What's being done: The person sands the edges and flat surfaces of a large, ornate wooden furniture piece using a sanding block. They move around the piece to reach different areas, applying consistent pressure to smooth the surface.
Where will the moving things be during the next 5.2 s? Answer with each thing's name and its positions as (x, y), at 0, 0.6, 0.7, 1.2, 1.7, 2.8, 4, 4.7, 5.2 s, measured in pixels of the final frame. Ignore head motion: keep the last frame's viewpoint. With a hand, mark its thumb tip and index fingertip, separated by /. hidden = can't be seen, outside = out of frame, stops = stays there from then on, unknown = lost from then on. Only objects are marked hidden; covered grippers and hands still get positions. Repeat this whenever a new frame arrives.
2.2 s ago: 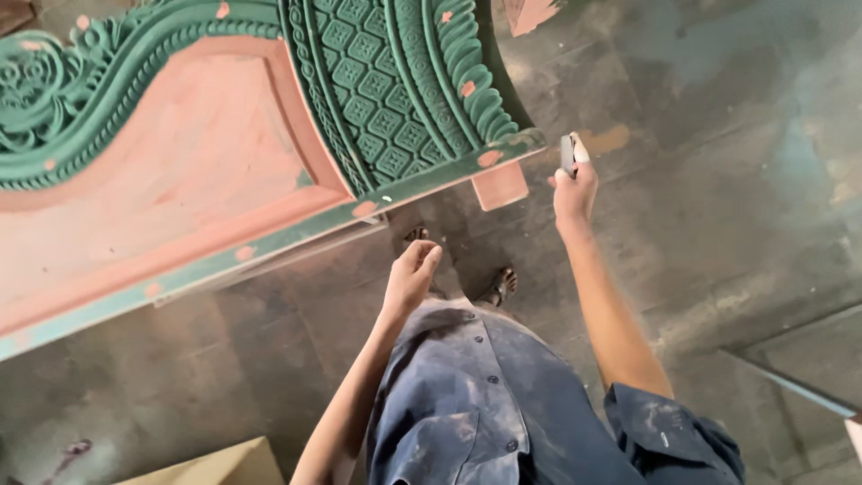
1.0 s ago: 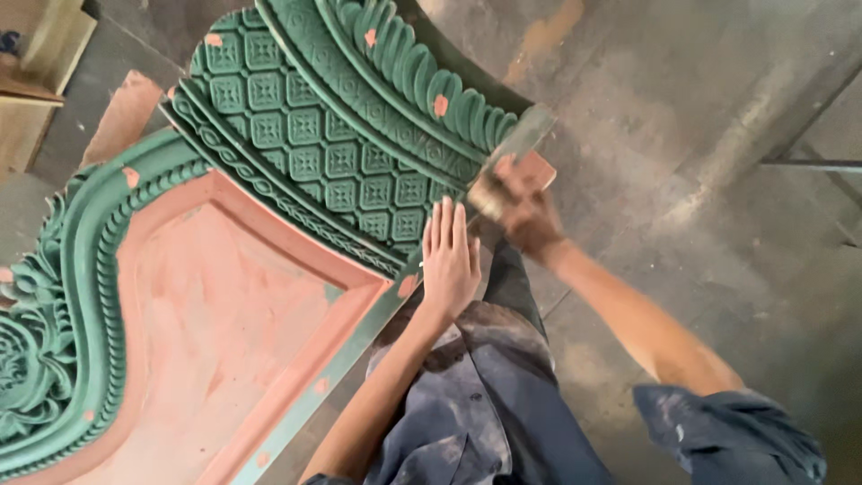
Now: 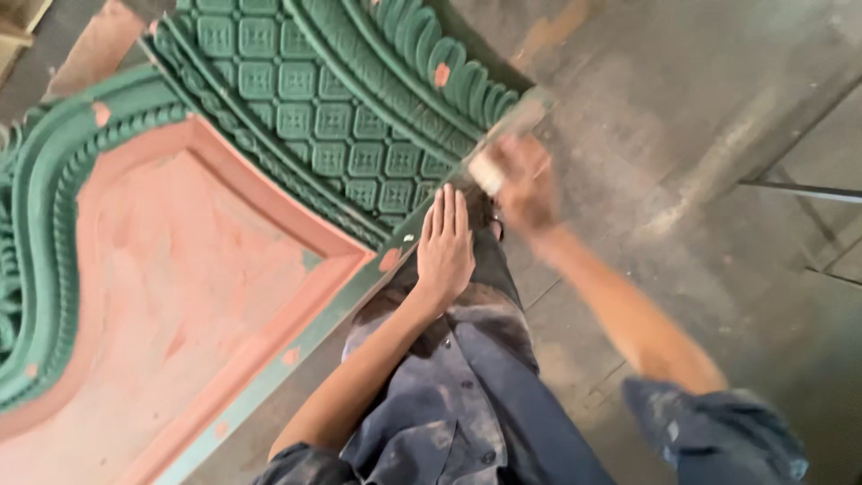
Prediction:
small folded gray sandpaper: (496, 156) (488, 158) (512, 137) (557, 84) hidden (582, 50) (494, 143) (500, 158) (495, 158)
left hand: (466, 231)/(457, 189) (482, 220)/(460, 182) (488, 216)/(466, 179) (495, 202)/(478, 168) (484, 203)/(476, 163) (493, 207)/(479, 162) (478, 221)/(456, 185) (461, 233)/(443, 197) (452, 239)/(435, 205)
right hand: (499, 167)/(500, 138) (501, 170)/(493, 135) (509, 158)/(519, 117) (552, 127)/(540, 80) (556, 119)/(530, 86) (595, 99)/(563, 73) (492, 172)/(504, 132) (511, 187)/(499, 147) (517, 155)/(534, 112)

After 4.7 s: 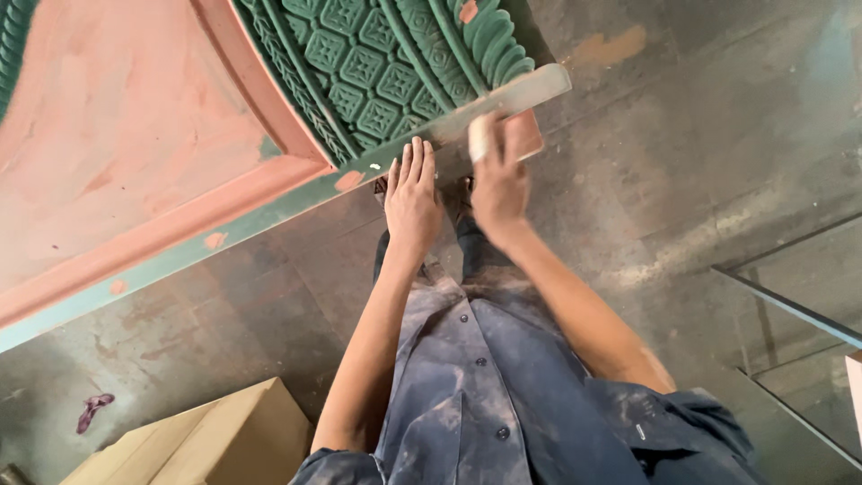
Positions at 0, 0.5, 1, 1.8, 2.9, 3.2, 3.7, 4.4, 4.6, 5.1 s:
small folded gray sandpaper: (494, 127) (489, 123) (483, 119) (441, 132) (393, 171) (396, 175) (399, 178) (379, 180) (369, 180) (356, 202)
left hand: (428, 187)/(423, 142) (416, 190)/(413, 148) (325, 215)/(318, 179) (314, 219)/(309, 189) (321, 223)/(316, 192) (327, 229)/(323, 197) (329, 228)/(325, 198) (328, 233)/(323, 200) (324, 229)/(318, 197) (323, 231)/(315, 198)
right hand: (494, 161)/(497, 114) (510, 127)/(543, 90) (452, 157)/(470, 130) (402, 179)/(413, 144) (382, 215)/(368, 175) (385, 210)/(385, 188) (384, 217)/(384, 206) (385, 205)/(395, 195) (376, 197)/(395, 198) (370, 223)/(380, 211)

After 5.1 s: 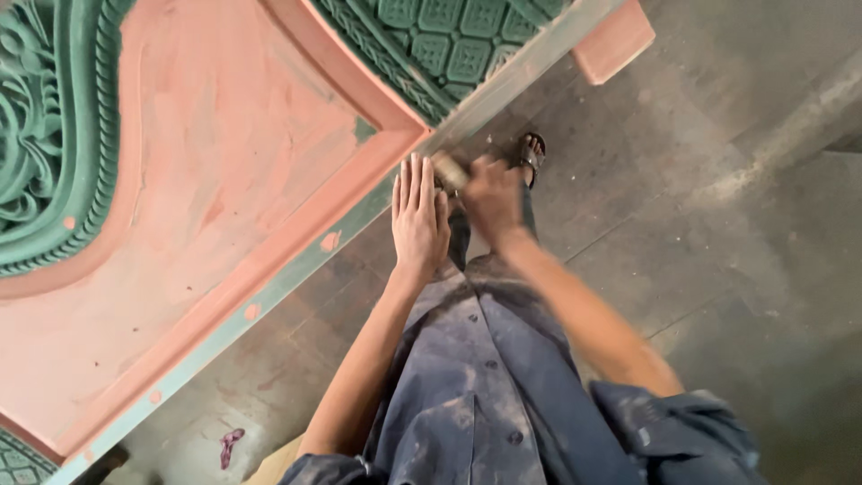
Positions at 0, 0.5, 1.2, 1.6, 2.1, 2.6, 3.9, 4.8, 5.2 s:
small folded gray sandpaper: (455, 162) (528, 92) (503, 91) (579, 39) (524, 90) (422, 176) (336, 221) (328, 209) (323, 222)
left hand: (441, 194)/(425, 162) (460, 193)/(436, 158) (460, 194)/(426, 160) (461, 199)/(426, 166) (417, 230)/(380, 202) (429, 195)/(399, 165) (388, 238)/(348, 208) (370, 226)/(326, 205) (364, 245)/(317, 225)
right hand: (475, 180)/(483, 164) (523, 128)/(537, 122) (497, 117)/(532, 97) (560, 89)/(569, 56) (503, 139)/(513, 116) (433, 208)/(418, 179) (448, 77)/(465, 30) (443, 73)/(464, 23) (449, 95)/(463, 30)

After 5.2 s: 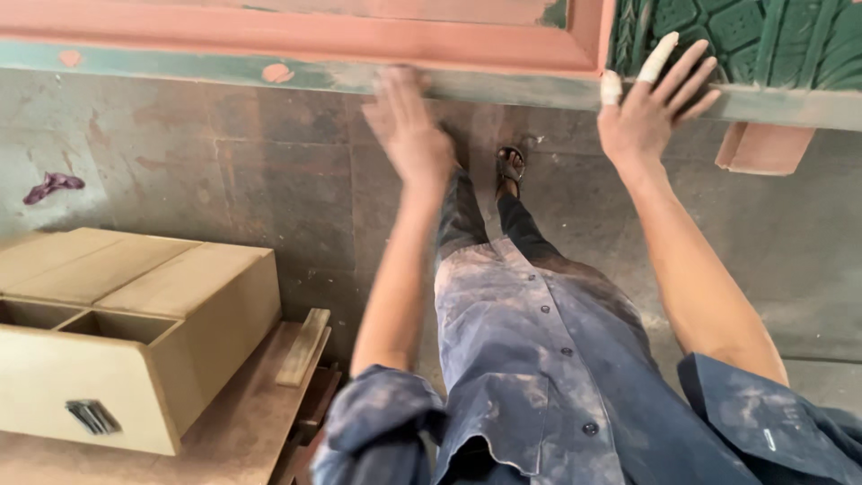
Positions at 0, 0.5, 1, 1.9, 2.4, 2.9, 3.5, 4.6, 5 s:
small folded gray sandpaper: (405, 77) (483, 89) (456, 88) (419, 90) (496, 65) (533, 67) (376, 63) (321, 66) (235, 63)
left hand: (416, 131)/(400, 74) (456, 138)/(471, 84) (444, 148)/(464, 93) (414, 140)/(422, 90) (482, 113)/(505, 57) (510, 127)/(536, 69) (365, 129)/(372, 67) (303, 115)/(316, 64) (276, 109)/(250, 58)
right hand: (611, 80)/(679, 40) (597, 81)/(669, 38) (589, 88)/(661, 37) (586, 96)/(655, 40) (642, 89)/(707, 37) (633, 99)/(700, 42) (592, 70)/(668, 37) (489, 63)/(570, 32) (485, 71)/(568, 42)

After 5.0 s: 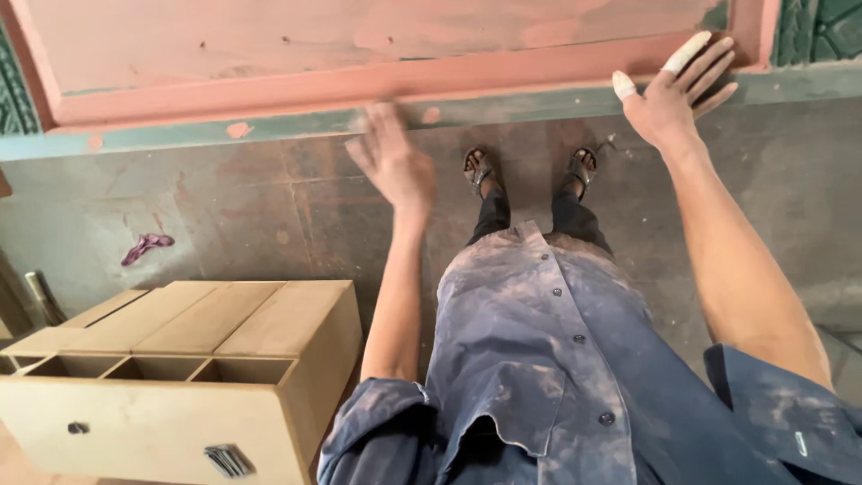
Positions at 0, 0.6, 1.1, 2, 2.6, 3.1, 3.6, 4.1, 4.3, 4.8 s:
small folded gray sandpaper: (384, 112) (444, 109) (386, 131) (399, 108) (401, 96) (377, 104) (426, 86) (371, 96) (302, 101) (318, 102)
left hand: (418, 149)/(400, 105) (428, 162)/(449, 109) (416, 163)/(385, 125) (418, 144)/(405, 99) (448, 127)/(414, 92) (416, 142)/(392, 92) (416, 141)/(423, 85) (380, 144)/(366, 91) (353, 137)/(316, 93) (354, 145)/(325, 96)
right hand: (618, 80)/(713, 39) (614, 80)/(711, 34) (616, 77)/(716, 33) (613, 77)/(711, 29) (616, 74)/(712, 25) (622, 79)/(714, 24) (535, 72)/(609, 40) (475, 83)/(552, 42) (475, 85)/(553, 51) (473, 95)/(539, 48)

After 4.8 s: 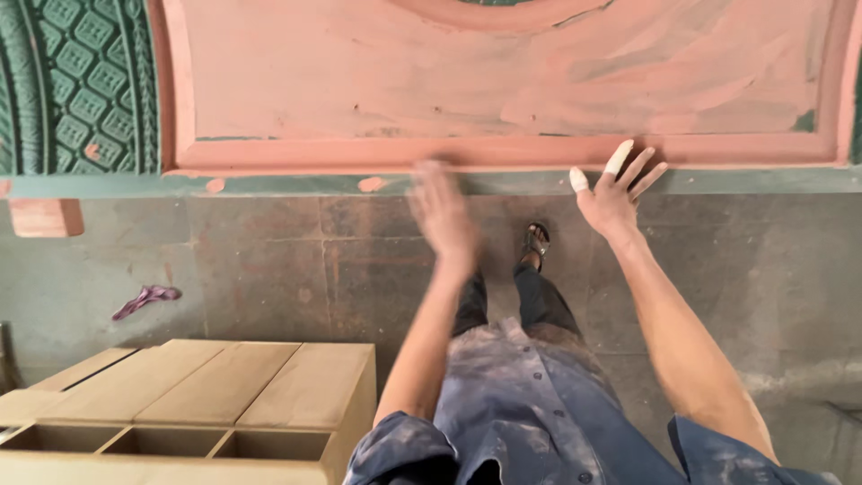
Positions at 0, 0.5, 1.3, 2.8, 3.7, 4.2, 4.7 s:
small folded gray sandpaper: (434, 170) (426, 175) (385, 182) (401, 184) (392, 182) (318, 182) (361, 171)
left hand: (457, 211)/(446, 166) (416, 214)/(404, 170) (376, 208)/(378, 172) (372, 215)/(379, 170) (375, 219)/(378, 174) (355, 213)/(343, 173) (395, 200)/(369, 167)
right hand: (571, 175)/(634, 142) (571, 185)/(631, 149) (571, 171)/(628, 138) (438, 245)/(434, 165) (438, 246)/(434, 168) (438, 245)/(431, 167) (556, 213)/(568, 164)

